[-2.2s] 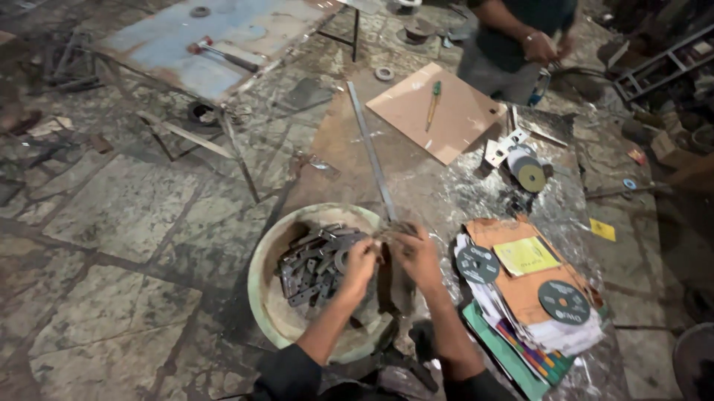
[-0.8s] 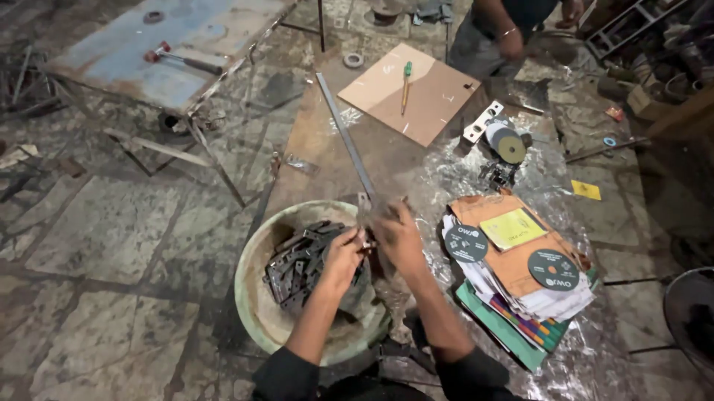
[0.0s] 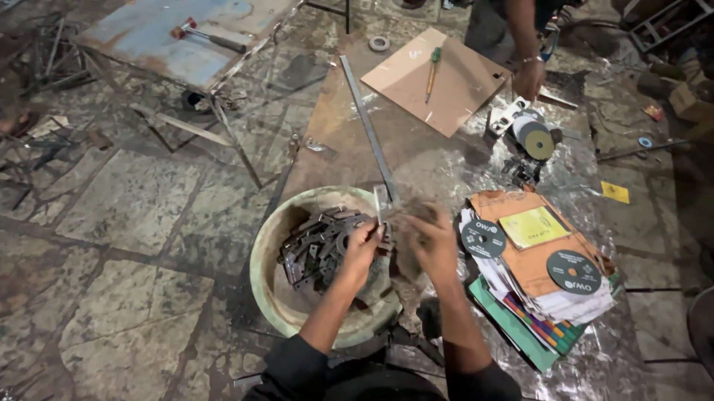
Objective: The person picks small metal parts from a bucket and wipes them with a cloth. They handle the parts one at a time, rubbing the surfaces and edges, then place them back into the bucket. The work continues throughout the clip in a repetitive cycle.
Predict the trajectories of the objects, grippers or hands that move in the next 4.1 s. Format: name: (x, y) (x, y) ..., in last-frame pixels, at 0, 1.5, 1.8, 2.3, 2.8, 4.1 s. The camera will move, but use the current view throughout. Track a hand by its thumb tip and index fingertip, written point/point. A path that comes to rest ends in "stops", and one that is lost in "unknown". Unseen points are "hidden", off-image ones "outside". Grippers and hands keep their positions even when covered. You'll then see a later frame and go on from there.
dirty brown cloth: (411, 247) (398, 236) (398, 252) (394, 245) (395, 253) (384, 251)
small metal plate with holes: (383, 214) (378, 228) (372, 223) (371, 223) (370, 220) (369, 209)
left hand: (382, 230)/(390, 227) (379, 237)/(384, 242) (376, 235)/(386, 235) (374, 230)/(379, 231) (374, 236)/(370, 214) (368, 233)/(374, 221)
right hand: (412, 233)/(406, 214) (390, 215)/(385, 197) (391, 212)/(387, 195) (388, 222)/(383, 208) (399, 242)/(388, 225) (377, 240)/(370, 222)

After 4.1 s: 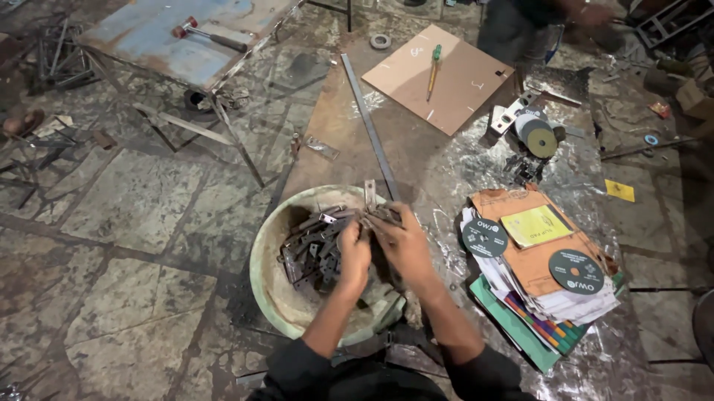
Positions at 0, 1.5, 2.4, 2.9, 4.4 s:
dirty brown cloth: (385, 245) (456, 349) (370, 290) (376, 294) (383, 256)
small metal plate with holes: (369, 202) (421, 244) (419, 231) stops
left hand: (369, 225)/(375, 213) (424, 264)/(421, 265) (320, 257)/(317, 254) (328, 250)/(326, 246) (362, 220)/(367, 214)
right hand: (378, 233)/(371, 215) (490, 328)/(484, 319) (382, 268)/(375, 261) (384, 273)/(379, 267) (368, 225)/(369, 214)

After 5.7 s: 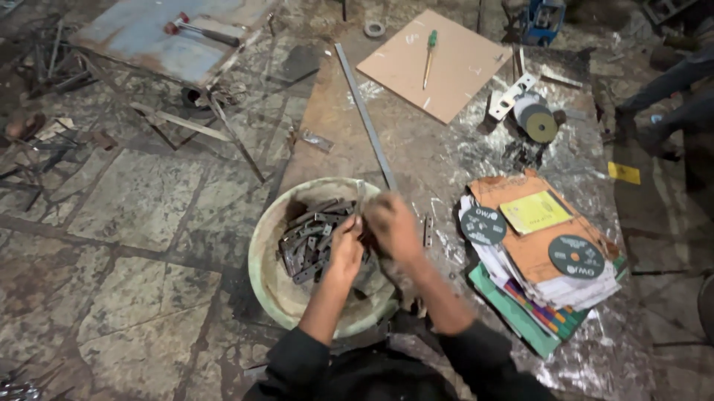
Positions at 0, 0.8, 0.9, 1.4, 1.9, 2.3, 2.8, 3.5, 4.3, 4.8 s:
dirty brown cloth: (385, 245) (383, 238) (380, 243) (386, 256) (398, 246) (397, 244) (401, 245) (390, 242) (404, 251) (412, 243)
small metal plate with holes: (359, 207) (365, 210) (363, 205) (349, 213) (376, 204) (374, 206) (385, 216) (367, 217) (387, 215) (392, 217)
left hand: (361, 221)/(366, 213) (364, 226)/(368, 216) (365, 224)/(368, 214) (363, 226)/(363, 216) (379, 217)/(381, 200) (379, 221)/(377, 199) (387, 234)/(386, 215) (371, 229)/(372, 215) (386, 236)/(384, 222) (383, 235)/(386, 223)
right hand: (370, 219)/(371, 209) (377, 211)/(376, 201) (373, 226)/(372, 217) (381, 234)/(379, 224) (384, 199)/(384, 189) (384, 196)/(382, 183) (389, 188)/(391, 178) (378, 207)/(378, 197) (395, 199)/(394, 189) (407, 211)/(404, 200)

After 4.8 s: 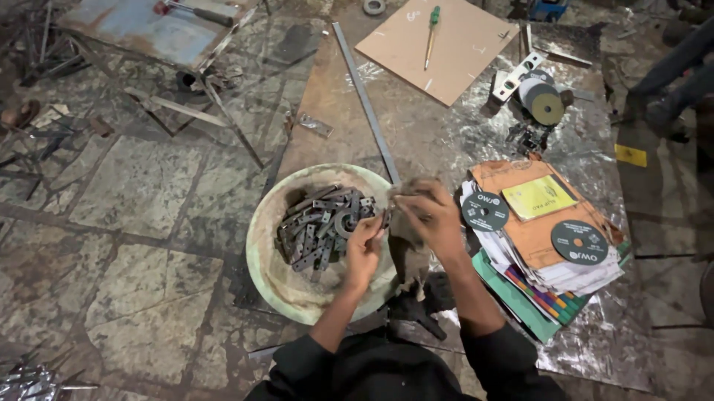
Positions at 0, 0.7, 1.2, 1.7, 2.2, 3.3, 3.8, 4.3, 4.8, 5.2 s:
dirty brown cloth: (409, 239) (463, 294) (458, 297) (424, 237) (384, 234) (386, 238) (385, 226) (375, 229) (384, 230) (384, 238)
small metal plate with holes: (388, 214) (438, 205) (435, 209) (435, 212) stops
small metal plate with holes: hidden hidden hidden hidden hidden (320, 222) (361, 213) (362, 188) (362, 211) (359, 214)
left hand: (380, 230)/(382, 218) (440, 215)/(440, 208) (435, 222)/(427, 218) (329, 224)/(315, 216) (325, 232)/(321, 226) (309, 214)/(310, 213) (372, 223)/(369, 207) (356, 218)/(350, 202) (363, 224)/(357, 207) (366, 229)/(360, 209)
right hand: (403, 207)/(400, 196) (501, 280)/(502, 275) (486, 285)/(486, 282) (449, 205)/(425, 202) (384, 221)/(391, 203) (402, 220)/(408, 208) (378, 212)/(379, 193) (365, 217)/(366, 194) (368, 204)/(366, 185) (366, 215)/(360, 194)

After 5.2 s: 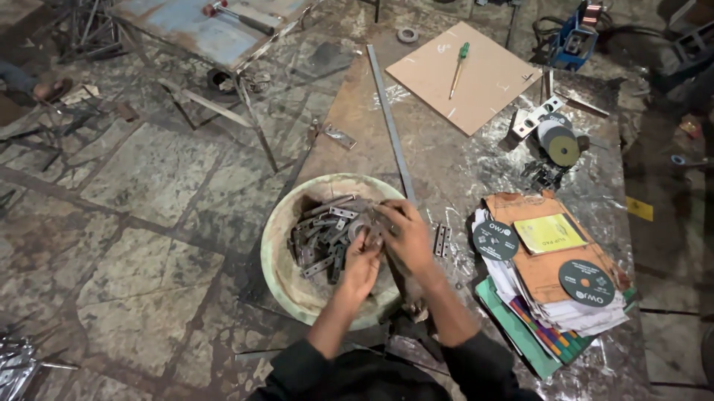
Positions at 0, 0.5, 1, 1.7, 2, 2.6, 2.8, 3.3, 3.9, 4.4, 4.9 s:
dirty brown cloth: (396, 251) (397, 245) (405, 257) (394, 265) (412, 246) (403, 258) (397, 265) (389, 267) (405, 259) (409, 258) (418, 277)
small metal plate with holes: (373, 227) (370, 214) (373, 215) (377, 215) (394, 224) (374, 216) (368, 206) (367, 206) (381, 228) (391, 220) (377, 209)
left hand: (378, 242)/(374, 222) (377, 235)/(379, 214) (385, 246)/(392, 227) (383, 247)/(390, 231) (389, 254)/(396, 229) (375, 230)/(381, 223) (370, 229)/(373, 223) (370, 229)/(373, 219) (386, 247)/(386, 237) (393, 244)/(394, 231) (384, 221)/(388, 220)
right hand: (381, 227)/(378, 207) (388, 225)/(388, 206) (389, 222)/(385, 204) (386, 243)/(381, 226) (407, 200)/(407, 183) (394, 227)/(399, 207) (386, 234)/(387, 212) (379, 236)/(376, 217) (392, 218)/(392, 200) (398, 210)/(399, 192) (431, 290)/(427, 271)

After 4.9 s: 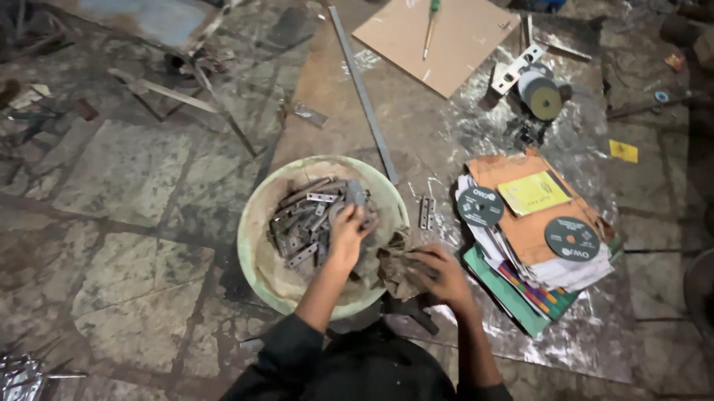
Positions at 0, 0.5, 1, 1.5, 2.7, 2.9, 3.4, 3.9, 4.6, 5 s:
dirty brown cloth: (399, 265) (447, 322) (446, 279) (411, 245) (356, 220) (353, 227) (362, 225) (360, 226) (358, 235) (357, 234)
small metal plate with holes: (354, 198) (419, 218) (425, 223) stops
small metal plate with holes: (321, 197) (321, 197) (321, 197) (334, 200) (334, 201) (339, 199) (353, 213) (349, 222) (344, 219) (343, 214)
left hand: (361, 209)/(366, 208) (422, 226)/(421, 224) (441, 232)/(437, 217) (323, 208)/(331, 194) (336, 211)/(339, 198) (342, 223)/(341, 209) (350, 221)/(352, 206) (349, 228)/(350, 213) (345, 232)/(346, 222) (346, 231)/(345, 217)
right hand: (413, 277)/(408, 259) (469, 327)/(474, 310) (483, 264)/(483, 250) (432, 231)/(436, 223) (347, 217)/(347, 200) (352, 231)/(353, 210) (358, 210)/(361, 193) (355, 215)/(353, 196) (356, 228)/(358, 214) (355, 226)/(356, 210)

